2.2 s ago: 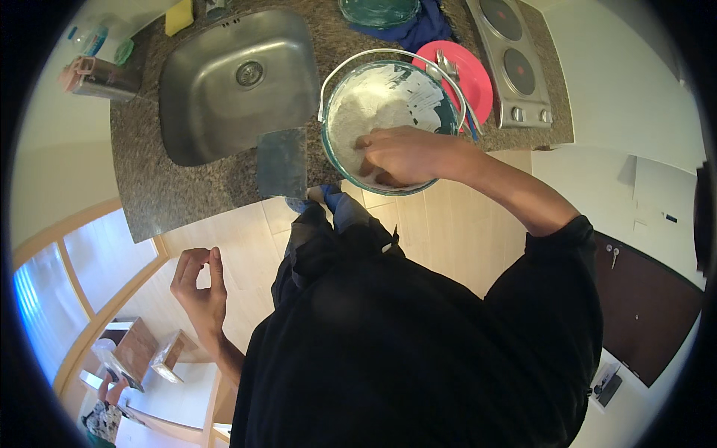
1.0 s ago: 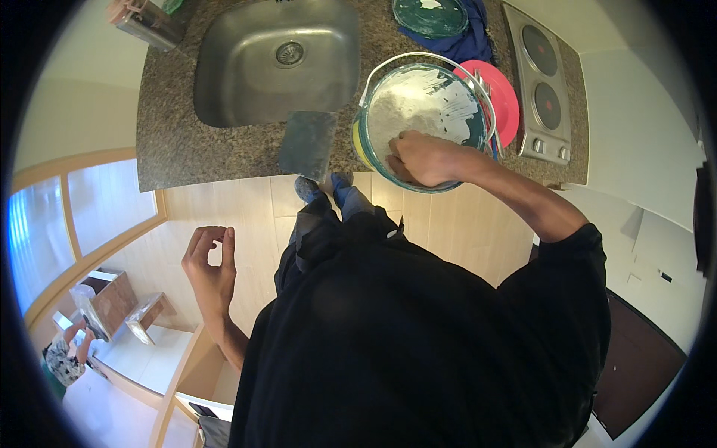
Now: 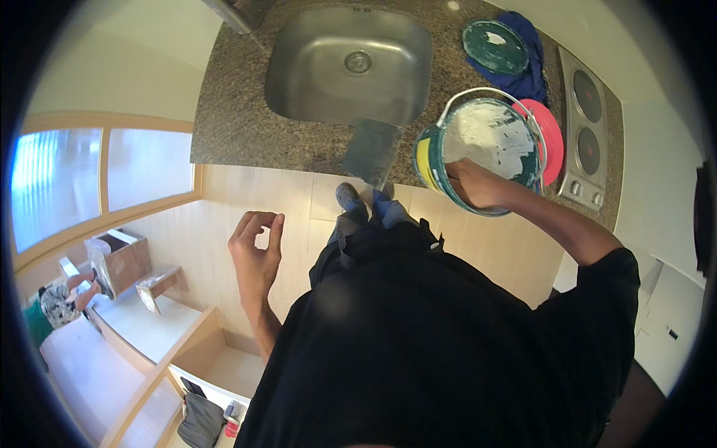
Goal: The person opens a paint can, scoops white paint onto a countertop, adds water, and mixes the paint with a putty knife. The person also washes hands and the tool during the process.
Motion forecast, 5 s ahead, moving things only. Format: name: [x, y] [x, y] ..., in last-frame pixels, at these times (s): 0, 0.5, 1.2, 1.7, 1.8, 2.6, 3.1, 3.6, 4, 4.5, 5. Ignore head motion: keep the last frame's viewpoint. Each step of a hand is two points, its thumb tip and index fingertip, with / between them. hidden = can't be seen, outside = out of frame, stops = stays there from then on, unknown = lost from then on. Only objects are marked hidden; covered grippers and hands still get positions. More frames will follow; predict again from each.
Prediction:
handful of white powder: hidden hidden [470, 179] [483, 171] [487, 170] [356, 87] [254, 118] [247, 122] [247, 120] [235, 119] [235, 119]
left hand: [280, 217]/[276, 221] [277, 221]/[274, 223] [282, 212]/[277, 215] [294, 209]/[289, 210] [295, 211]/[290, 212] [197, 200]/[196, 202] [184, 179]/[182, 178] [200, 161]/[199, 159] [192, 166]/[191, 164] [192, 168]/[191, 166] [182, 160]/[182, 159]
right hand: [437, 175]/[445, 184] [441, 176]/[446, 183] [454, 159]/[452, 166] [468, 145]/[463, 164] [473, 142]/[467, 159] [346, 56]/[348, 80] [238, 103]/[252, 110] [241, 111]/[261, 111] [242, 118]/[264, 96] [227, 109]/[255, 90] [283, 68]/[312, 57]

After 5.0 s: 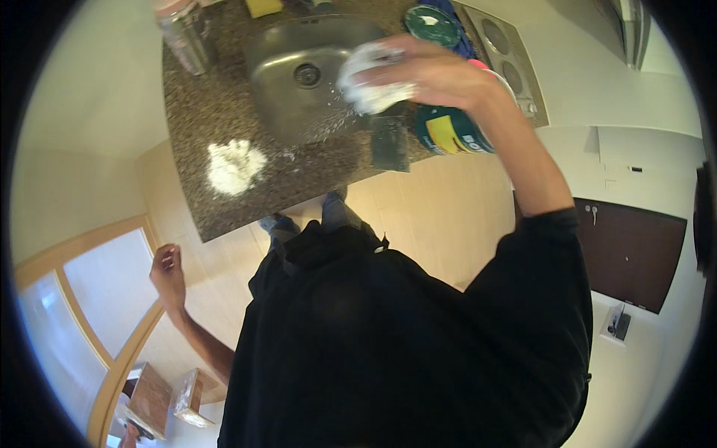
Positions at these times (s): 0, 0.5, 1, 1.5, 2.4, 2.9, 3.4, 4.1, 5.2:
left hand: [176, 248]/[174, 247] [224, 226]/[217, 225] [356, 200]/[345, 194] [311, 226]/[299, 224] [183, 289]/[178, 287] [168, 278]/[163, 275] [184, 286]/[179, 284] [189, 292]/[184, 291] [187, 286]/[181, 285]
right hand: [368, 81]/[361, 67] [472, 115]/[469, 102] [466, 106]/[468, 104] [470, 108]/[469, 100] [238, 166]/[239, 158] [245, 161]/[235, 153] [254, 176]/[244, 166] [256, 171]/[244, 160] [261, 181]/[239, 156]

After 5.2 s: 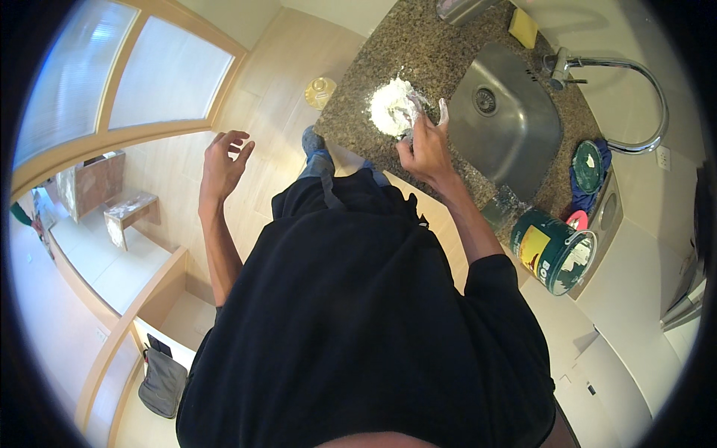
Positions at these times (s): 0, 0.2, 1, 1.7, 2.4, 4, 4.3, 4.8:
handful of white powder: [394, 108] [395, 107] [393, 106] [415, 124] stops
left hand: [252, 143]/[246, 136] [252, 142]/[247, 135] [254, 140]/[249, 132] [280, 79]/[278, 69] [566, 85]/[582, 84] [564, 72]/[570, 71] stops
right hand: [406, 138]/[412, 103] [407, 140]/[410, 109] [405, 131]/[410, 104] [489, 122]/[480, 106] [521, 126]/[517, 120] [525, 113]/[522, 111] [518, 113]/[514, 118] [517, 119]/[516, 123]

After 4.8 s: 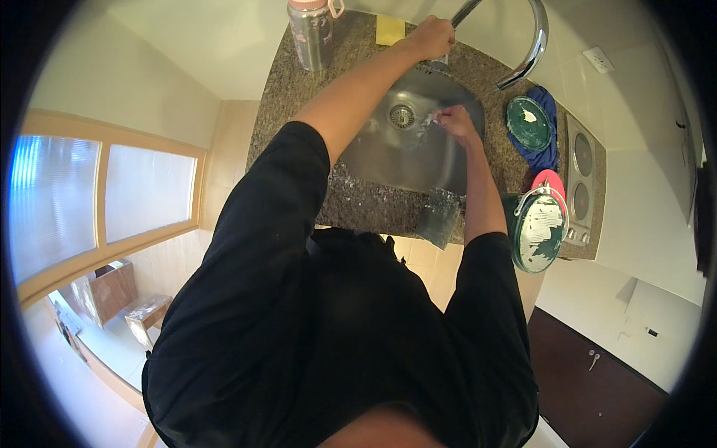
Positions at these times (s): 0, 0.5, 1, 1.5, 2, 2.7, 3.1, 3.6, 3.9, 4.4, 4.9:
left hand: [446, 42]/[451, 40] [448, 46]/[451, 44] [438, 50]/[444, 42] [451, 55]/[449, 42] [439, 45]/[439, 40] [409, 69]/[413, 58] [206, 130]/[202, 121] [195, 130]/[192, 118] [242, 108]/[240, 93] [273, 116]/[274, 101] [464, 50]/[465, 39]
right hand: [436, 117]/[438, 121] [438, 103]/[435, 104] [429, 113]/[432, 112] [428, 113]/[435, 122] [420, 111]/[423, 115] [430, 128]/[433, 127] [410, 113]/[412, 108] [397, 122]/[398, 115] [410, 134]/[412, 127] [424, 116]/[426, 114] [470, 113]/[457, 95]

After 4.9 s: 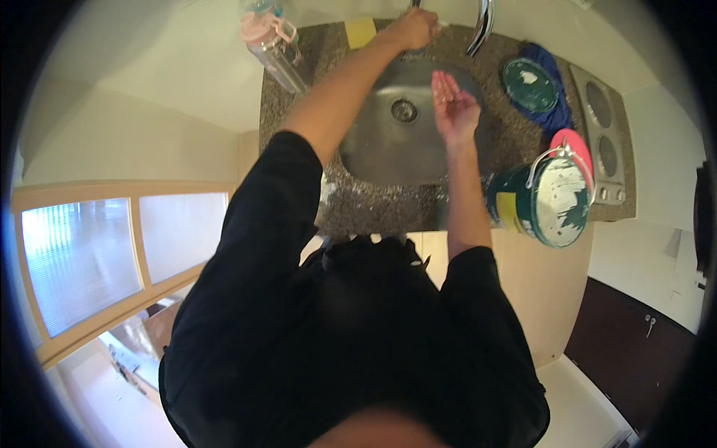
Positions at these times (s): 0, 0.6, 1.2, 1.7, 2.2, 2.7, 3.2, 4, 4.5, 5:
chrome faucet lever: [431, 26] [420, 38] [417, 35] [418, 34] [419, 34] [419, 34] [419, 34] [419, 34] [419, 34] [415, 38]
left hand: [436, 28]/[434, 16] [417, 29]/[414, 31] [418, 25]/[416, 25] [313, 78]/[312, 69] [228, 236]/[226, 235] [236, 241]/[234, 240] [237, 244]/[237, 243] [238, 248]/[238, 245] [246, 141]/[247, 132] [428, 13]/outside
right hand: [462, 90]/[445, 75] [460, 85]/[444, 69] [457, 87]/[440, 72] [402, 113]/[381, 108] [345, 143]/[330, 154] [324, 157]/[317, 177] [315, 156]/[315, 174] [295, 162]/[306, 177] [438, 87]/[419, 84] [452, 76]/[431, 65]

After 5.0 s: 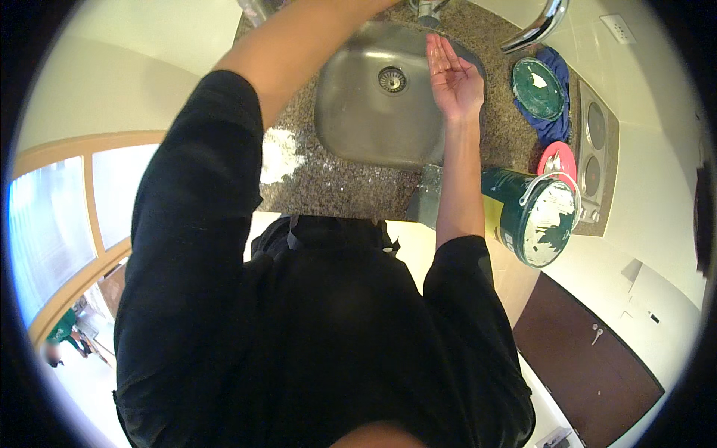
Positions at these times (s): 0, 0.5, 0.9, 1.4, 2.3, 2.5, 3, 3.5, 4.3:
chrome faucet lever: [431, 7] [449, 11] [443, 11] [441, 9] [436, 6] stops
left hand: outside [445, 7]/[443, 3] [436, 7]/[433, 5] outside [190, 222]/[189, 221] [192, 221]/[192, 219] [198, 220]/[198, 218] [204, 217]/[205, 215] [213, 218]/[213, 214]
right hand: [463, 59]/[441, 40] [477, 60]/[455, 38] [471, 65]/[452, 42] [452, 72]/[428, 54] [297, 119]/[280, 140] [292, 121]/[280, 142] [288, 118]/[280, 140] [297, 110]/[284, 131] [263, 134]/[276, 143]

